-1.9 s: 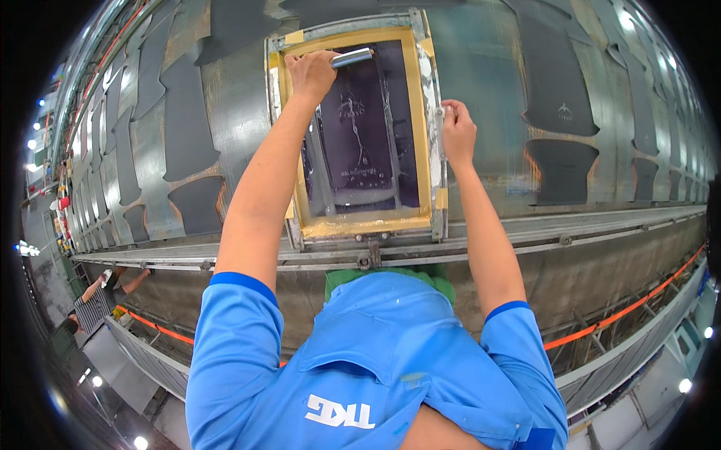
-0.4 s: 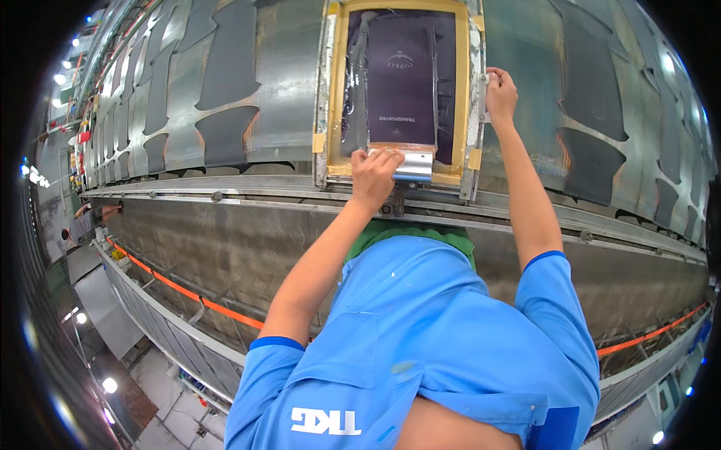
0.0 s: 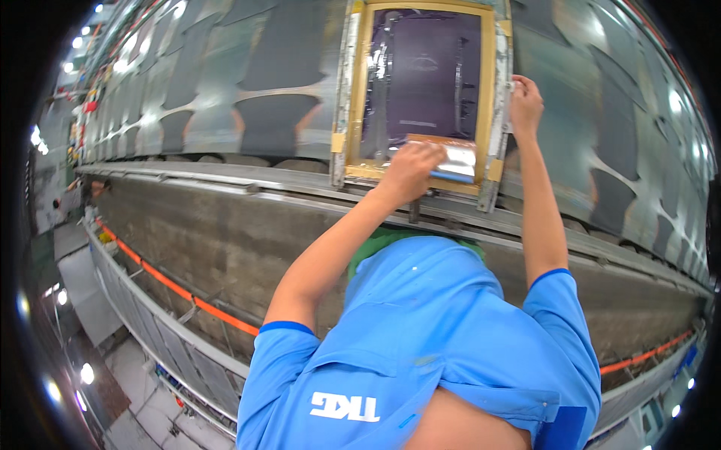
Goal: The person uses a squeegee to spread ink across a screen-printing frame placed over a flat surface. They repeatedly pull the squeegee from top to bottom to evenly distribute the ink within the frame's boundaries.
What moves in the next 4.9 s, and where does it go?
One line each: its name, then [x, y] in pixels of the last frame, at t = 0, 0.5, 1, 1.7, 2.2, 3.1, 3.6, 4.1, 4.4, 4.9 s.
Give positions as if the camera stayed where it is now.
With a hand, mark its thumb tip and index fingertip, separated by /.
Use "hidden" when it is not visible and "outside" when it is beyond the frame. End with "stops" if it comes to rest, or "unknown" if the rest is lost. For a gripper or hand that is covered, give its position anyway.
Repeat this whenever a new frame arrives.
metal-handled squeegee with orange blade: [442, 159] [285, 147] [279, 166] [296, 49] [278, 139] [276, 151] [301, 41] [284, 141] [276, 150] [199, 150]
screen-printing frame with purple mesh and yellow tape: [422, 92] [301, 87] [287, 90] [291, 91] [298, 90] [296, 92] [295, 91] [302, 91] [284, 87] [199, 98]
left hand: [426, 174]/[444, 155] [271, 162]/[282, 140] [266, 180]/[277, 162] [285, 56]/[294, 46] [269, 144]/[278, 135] [265, 155]/[277, 148] [288, 45]/[298, 35] [276, 146]/[284, 138] [267, 165]/[273, 147] [191, 162]/[196, 147]
right hand: [519, 82]/[515, 79] [388, 70]/[387, 69] [369, 69]/[368, 68] [366, 80]/[366, 79] [373, 74]/[372, 74] [371, 72]/[372, 72] [373, 77]/[373, 78] [378, 73]/[378, 72] [369, 55]/[370, 55] [239, 78]/[244, 78]

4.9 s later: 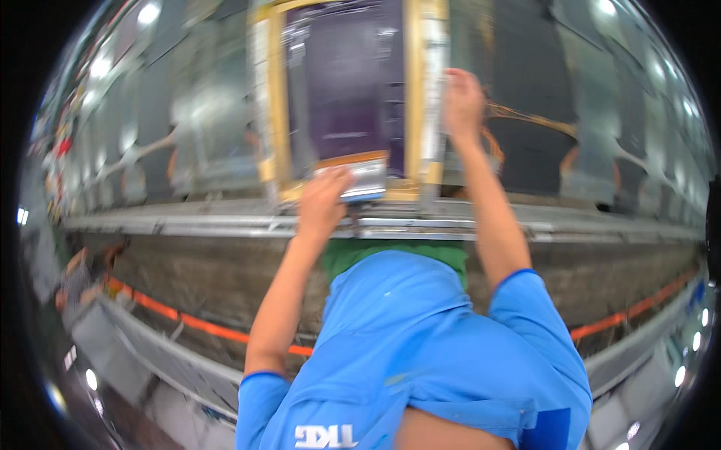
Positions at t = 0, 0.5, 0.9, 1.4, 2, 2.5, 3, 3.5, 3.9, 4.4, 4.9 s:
metal-handled squeegee with orange blade: [354, 178] [300, 187] [299, 156] [288, 52] [295, 120] [314, 95] [314, 96] [318, 95] [313, 194] [276, 69] [324, 184]
screen-printing frame with purple mesh and yellow tape: [347, 90] [306, 102] [309, 99] [315, 103] [318, 98] [317, 107] [318, 106] [317, 109] [314, 108] stops
left hand: [334, 198]/[348, 174] [283, 208]/[294, 187] [277, 176]/[292, 157] [270, 60]/[282, 44] [270, 128]/[286, 108] [295, 102]/[310, 89] [295, 101]/[309, 90] [300, 100]/[312, 89] [298, 195]/[307, 182] [279, 87]/[268, 75] [315, 204]/[325, 181]
right hand: [453, 76]/[446, 74] [386, 73]/[382, 72] [391, 77]/[386, 76] [390, 82]/[386, 81] [395, 83]/[391, 82] [411, 77]/[409, 75] [415, 83]/[411, 81] [410, 83]/[406, 81] [407, 80]/[403, 77] [404, 82]/[399, 78] [409, 75]/[406, 72]

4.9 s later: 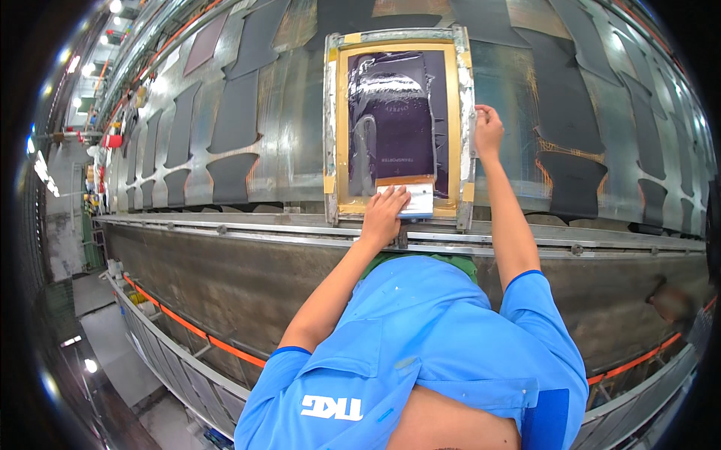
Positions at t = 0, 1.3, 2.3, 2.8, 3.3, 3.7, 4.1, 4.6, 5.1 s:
metal-handled squeegee with orange blade: [406, 197] [234, 209] [218, 218] [215, 223] [214, 226] [213, 229] [214, 226] [218, 223] [230, 218]
screen-printing frame with purple mesh and yellow tape: [398, 126] [243, 146] [242, 132] [239, 135] [238, 139] [238, 138] [241, 138] [244, 138] [246, 147]
left hand: [393, 215]/[408, 193] [220, 219]/[230, 202] [212, 220]/[225, 206] [212, 221]/[223, 210] [212, 224]/[221, 214] [209, 228]/[220, 214] [209, 225]/[222, 211] [218, 222]/[226, 210] [218, 225]/[231, 209]
right hand: [481, 110]/[478, 108] [266, 137]/[270, 131] [258, 140]/[264, 133] [256, 144]/[263, 135] [255, 147]/[263, 137] [257, 146]/[265, 135] [258, 145]/[265, 135] [260, 144]/[267, 134] [265, 145]/[265, 140]

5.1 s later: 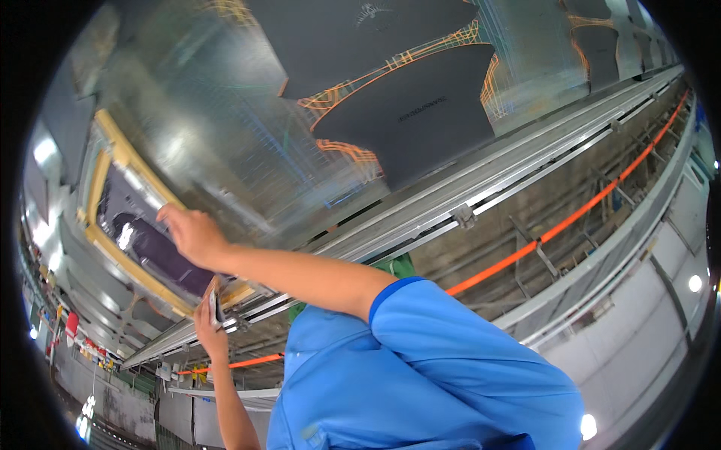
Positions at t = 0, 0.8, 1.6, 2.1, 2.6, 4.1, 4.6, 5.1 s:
metal-handled squeegee with orange blade: [215, 304] [213, 289] [117, 195] [220, 282] [110, 180] [209, 274] [192, 290] [171, 314]
screen-printing frame with purple mesh and yellow tape: [152, 234] [158, 245] [164, 227] [176, 203] [167, 223] [172, 208] [139, 258] [127, 288]
left hand: [214, 323]/[207, 297] [218, 302]/[211, 291] [112, 203]/[111, 190] [218, 286]/[219, 279] [107, 192]/[107, 177] [208, 281]/[207, 273] [203, 297]/[193, 291] [181, 321]/[170, 317]
right hand: [171, 221]/[164, 215] [183, 161]/[178, 153] [190, 162]/[191, 153] [194, 132]/[191, 124] [196, 160]/[195, 152] [197, 140]/[196, 135] [143, 189]/[141, 181] [127, 253]/[126, 246]

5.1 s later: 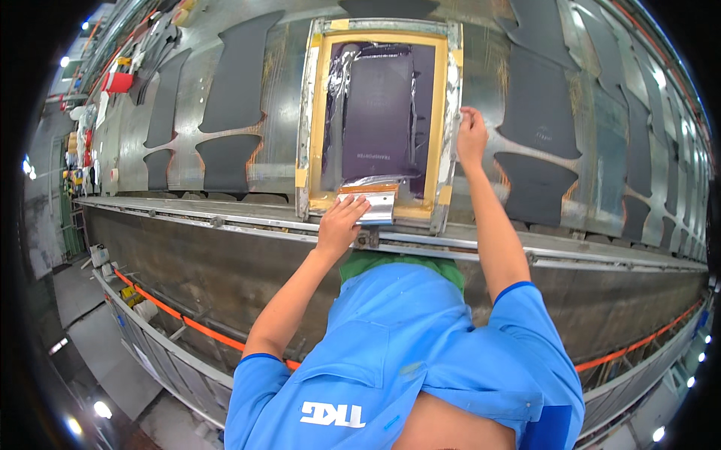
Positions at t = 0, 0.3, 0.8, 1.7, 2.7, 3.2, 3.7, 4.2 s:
metal-handled squeegee with orange blade: [367, 206] [367, 186] [377, 79] [380, 59] [377, 58] [374, 167] [359, 178] [255, 192]
screen-printing frame with purple mesh and yellow tape: [377, 124] [376, 125] [374, 126] [376, 125] [375, 126] [377, 125] [355, 115] [245, 126]
left hand: [357, 226]/[369, 206] [354, 205]/[370, 186] [362, 81]/[375, 74] [363, 58]/[373, 52] [362, 62]/[374, 53] [359, 169]/[371, 161] [353, 195]/[362, 175] [247, 203]/[255, 187]
right hand: [468, 115]/[463, 112] [463, 120]/[459, 117] [460, 120]/[456, 117] [462, 123]/[458, 120] [459, 121]/[456, 118] [462, 118]/[459, 115] [450, 95]/[447, 92] [315, 108]/[315, 107]

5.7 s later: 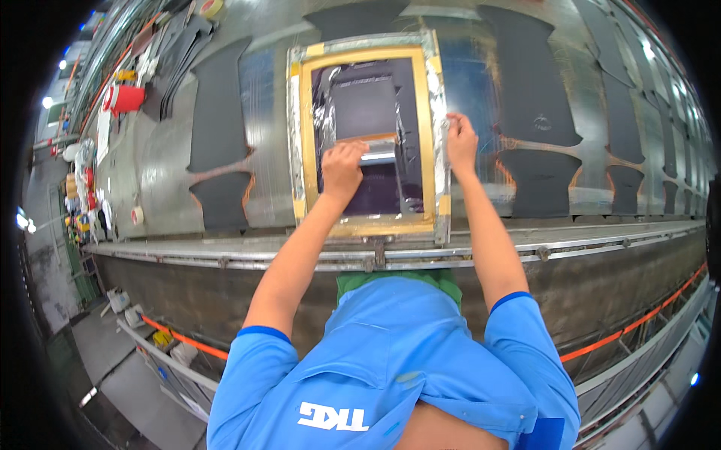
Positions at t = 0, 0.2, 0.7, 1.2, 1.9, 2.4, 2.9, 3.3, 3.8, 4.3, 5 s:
metal-handled squeegee with orange blade: [368, 151] [368, 198] [354, 80] [368, 199] [360, 79] [370, 213] [370, 222] [373, 222] [361, 166] [363, 119] [352, 76]
screen-printing frame with purple mesh and yellow tape: [367, 138] [363, 141] [362, 147] [363, 147] [364, 144] [366, 144] [354, 149] [366, 145] stops
left hand: [350, 153]/[362, 143] [355, 205]/[366, 195] [342, 86]/[351, 77] [354, 206]/[365, 196] [341, 87]/[351, 77] [358, 219]/[369, 209] [360, 232]/[367, 217] [361, 239]/[371, 221] [351, 181]/[363, 167] [344, 124]/[354, 117] [335, 84]/[341, 76]
right hand: [450, 125]/[446, 123] [451, 120]/[446, 117] [451, 126]/[448, 121] [451, 120]/[446, 115] [453, 126]/[447, 122] [453, 113]/[448, 109] [452, 111]/[449, 108] [450, 125]/[445, 121] [446, 131]/[442, 128] stops

